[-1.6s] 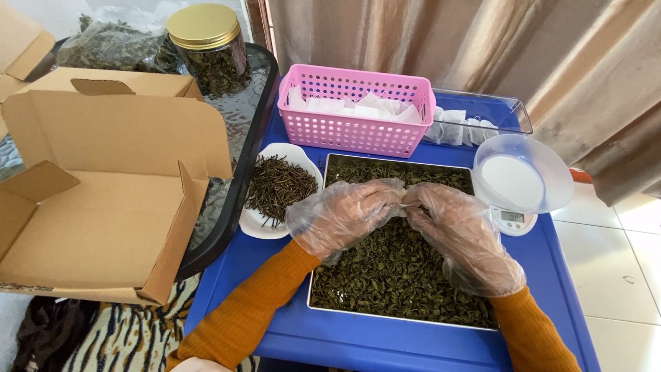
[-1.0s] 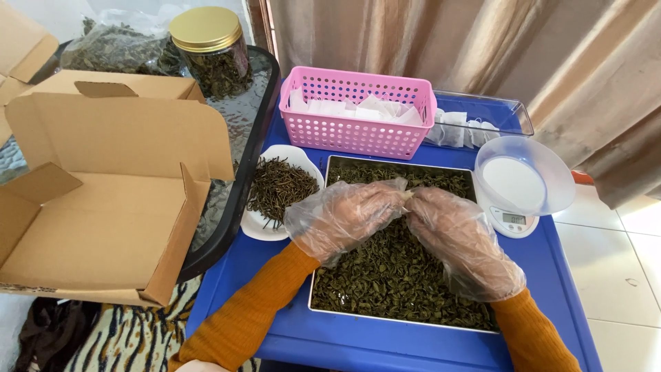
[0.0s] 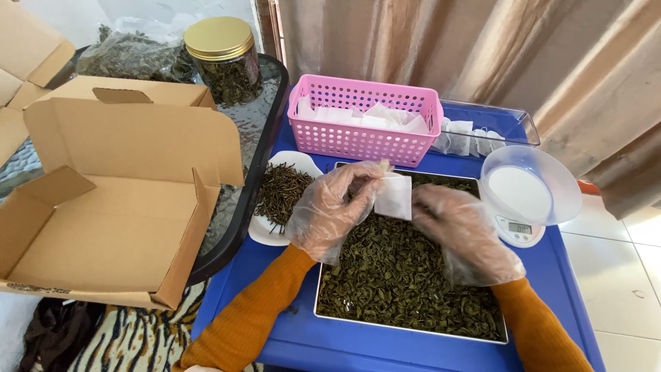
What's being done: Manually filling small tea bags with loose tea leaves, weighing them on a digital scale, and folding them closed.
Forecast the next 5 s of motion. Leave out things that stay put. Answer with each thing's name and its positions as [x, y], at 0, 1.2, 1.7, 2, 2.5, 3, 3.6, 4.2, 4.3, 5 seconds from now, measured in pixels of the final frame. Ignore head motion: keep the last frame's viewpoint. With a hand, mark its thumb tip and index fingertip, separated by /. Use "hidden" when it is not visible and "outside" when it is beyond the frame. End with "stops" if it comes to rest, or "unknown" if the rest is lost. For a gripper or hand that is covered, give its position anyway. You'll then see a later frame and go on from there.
small white tea bag: [393, 196] [393, 244] [393, 248] [396, 249] [403, 247] [401, 223] [401, 226] [404, 222] [407, 222] [399, 218]
left hand: [381, 184]/[384, 173] [320, 179]/[317, 183] [369, 203]/[379, 186] [396, 231]/[393, 217] [394, 227]/[394, 223] [398, 212]/[397, 202] [398, 216]/[398, 202] [395, 220]/[401, 205] [389, 221]/[401, 207] [391, 212]/[396, 206]
right hand: [399, 214]/[404, 196] [396, 220]/[402, 210] [400, 231]/[402, 223] [398, 227]/[402, 223] [403, 224]/[409, 223] [415, 219]/[414, 204] [416, 223]/[414, 207] [424, 213]/[416, 195] [426, 214]/[420, 198] [413, 222]/[407, 209]

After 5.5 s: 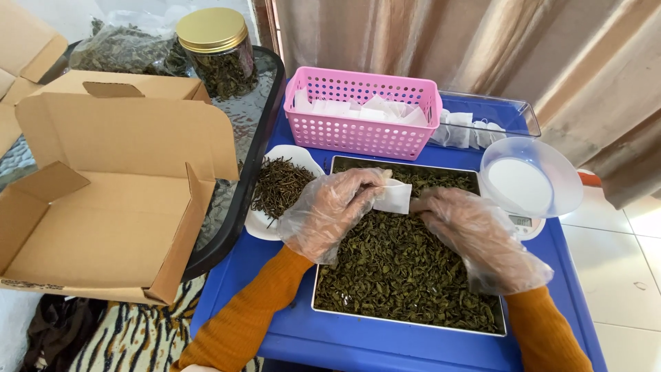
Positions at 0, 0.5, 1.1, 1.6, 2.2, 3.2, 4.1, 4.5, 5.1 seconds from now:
small white tea bag: [393, 197] [392, 195] [398, 214] [406, 243] [388, 209] [384, 186] [396, 228] [395, 224] [386, 201]
left hand: [383, 191]/[385, 179] [374, 192]/[381, 178] [385, 206]/[390, 201] [389, 227]/[396, 214] [376, 203]/[379, 199] [370, 179]/[366, 172] [392, 214]/[393, 209] [386, 210]/[391, 207] [374, 191]/[376, 185]
right hand: [415, 226]/[412, 215] [388, 228]/[398, 206] [432, 202]/[430, 196] [345, 177]/[334, 165] [416, 170]/[404, 161] [418, 196]/[414, 183] [423, 186]/[423, 182] [436, 196]/[432, 184] [420, 218]/[414, 210]

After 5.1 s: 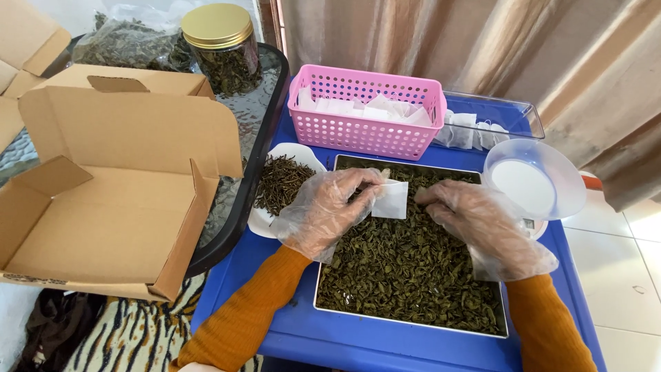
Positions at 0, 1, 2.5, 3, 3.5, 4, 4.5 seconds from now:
small white tea bag: [390, 199] [389, 200] [402, 217] [401, 219] [393, 199] [388, 190] [388, 187]
left hand: [379, 189]/[380, 182] [380, 192]/[384, 185] [390, 212]/[400, 199] [398, 207]/[406, 208] [386, 194]/[385, 190] [380, 182]/[377, 172] [383, 181]/[377, 172]
right hand: [424, 217]/[418, 208] [424, 214]/[422, 209] [405, 220]/[410, 205] [400, 225]/[409, 212] [417, 207]/[410, 190] [373, 269]/[357, 246] [404, 229]/[396, 220]

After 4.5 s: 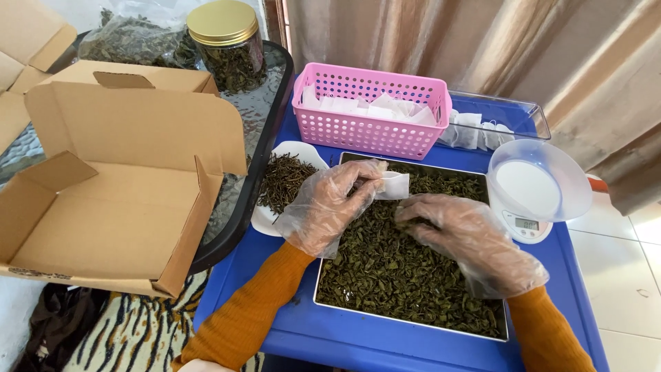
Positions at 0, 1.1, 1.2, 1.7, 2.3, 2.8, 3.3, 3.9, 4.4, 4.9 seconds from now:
small white tea bag: [393, 186] [399, 198] [402, 203] [410, 214] [408, 215] [409, 218] [401, 200] [402, 202] [405, 207] [413, 216]
left hand: [388, 180]/[381, 171] [385, 193]/[388, 191] [387, 197]/[393, 195] [395, 211]/[402, 202] [404, 227]/[406, 204] [394, 209]/[408, 199] [393, 193]/[393, 185] [395, 194]/[394, 185] [401, 200]/[399, 194] [408, 206]/[406, 198]
right hand: [408, 229]/[399, 220] [435, 220]/[424, 209] [442, 212]/[429, 206] [467, 211]/[426, 195] [409, 222]/[419, 197] [421, 218]/[419, 210] [447, 206]/[435, 188] [434, 220]/[429, 205] [445, 203]/[443, 195] [434, 198]/[436, 190]

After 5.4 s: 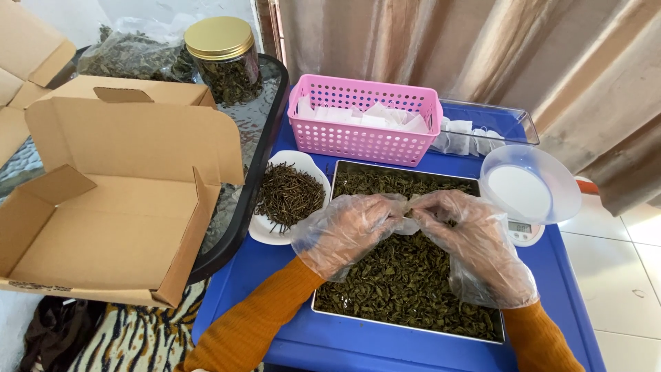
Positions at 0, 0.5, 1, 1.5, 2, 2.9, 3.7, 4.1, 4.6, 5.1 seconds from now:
small white tea bag: [407, 225] [407, 225] [407, 225] [404, 226] [402, 221] [387, 197] [394, 232] [397, 238] [391, 234] [387, 210]
left hand: [400, 221]/[404, 202] [388, 229]/[394, 212] [401, 225]/[400, 203] [404, 226]/[406, 208] [399, 217]/[406, 212] [374, 187]/[376, 179] [389, 219]/[395, 216] [396, 226]/[398, 224] [390, 219]/[394, 215] [376, 199]/[378, 194]
right hand: [404, 212]/[413, 207] [405, 218]/[411, 202] [411, 221]/[411, 212] [405, 223]/[408, 208] [417, 219]/[411, 200] [388, 245]/[394, 235] [430, 207]/[426, 202] [373, 182]/[372, 175] [372, 168]/[370, 157] [426, 228]/[421, 220]

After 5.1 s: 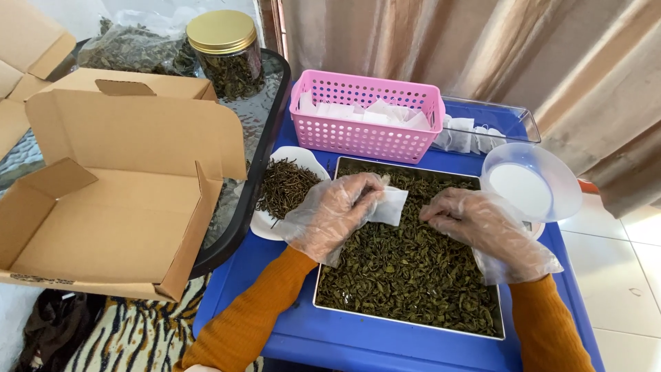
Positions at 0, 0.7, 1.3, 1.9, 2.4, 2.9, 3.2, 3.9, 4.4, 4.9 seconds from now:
small white tea bag: [388, 206] [399, 208] [388, 197] [386, 193] [385, 193] [386, 195] [386, 195] [387, 198] [384, 199] [391, 198]
left hand: [377, 194]/[380, 190] [387, 190]/[391, 189] [375, 183]/[378, 179] [372, 182]/[373, 175] [371, 182]/[371, 176] [374, 183]/[375, 178] [373, 183]/[374, 179] [376, 185]/[377, 181] stops
right hand: [427, 225]/[422, 216] [412, 229]/[414, 222] [412, 223]/[414, 216] [410, 221]/[409, 211] [400, 230]/[404, 208] [420, 212]/[419, 204] [392, 258]/[390, 250] [399, 247]/[398, 238] [385, 269]/[384, 250] [391, 264]/[389, 253]

